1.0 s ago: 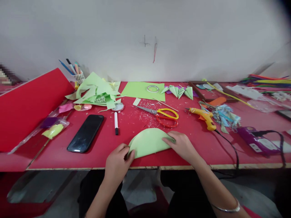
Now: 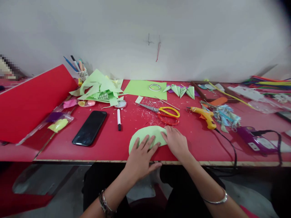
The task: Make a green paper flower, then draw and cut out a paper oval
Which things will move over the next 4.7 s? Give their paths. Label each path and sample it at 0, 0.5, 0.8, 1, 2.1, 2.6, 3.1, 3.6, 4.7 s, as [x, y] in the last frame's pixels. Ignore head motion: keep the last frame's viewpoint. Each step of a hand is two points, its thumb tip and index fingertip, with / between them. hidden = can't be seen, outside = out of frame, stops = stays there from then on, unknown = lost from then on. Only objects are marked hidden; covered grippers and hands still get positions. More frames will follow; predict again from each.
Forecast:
folded light green paper oval: [148, 137] [148, 139] [153, 135] [153, 137] [166, 131] [159, 147] [161, 161] [160, 175] [155, 166]
left hand: [162, 164]/[160, 143] [132, 174]/[133, 152] [129, 172]/[131, 153] [124, 170]/[131, 152] [144, 131]/[142, 130] [143, 131]/[135, 136] [149, 142]/[142, 143] [144, 146]/[140, 148] [134, 155]/[119, 166]
right hand: [163, 132]/[165, 132] [164, 131]/[165, 128] [136, 171]/[132, 150] [147, 171]/[146, 149] [153, 130]/[149, 130] [183, 130]/[181, 135] [167, 145]/[166, 145] [154, 152]/[161, 161] [170, 144]/[170, 149]

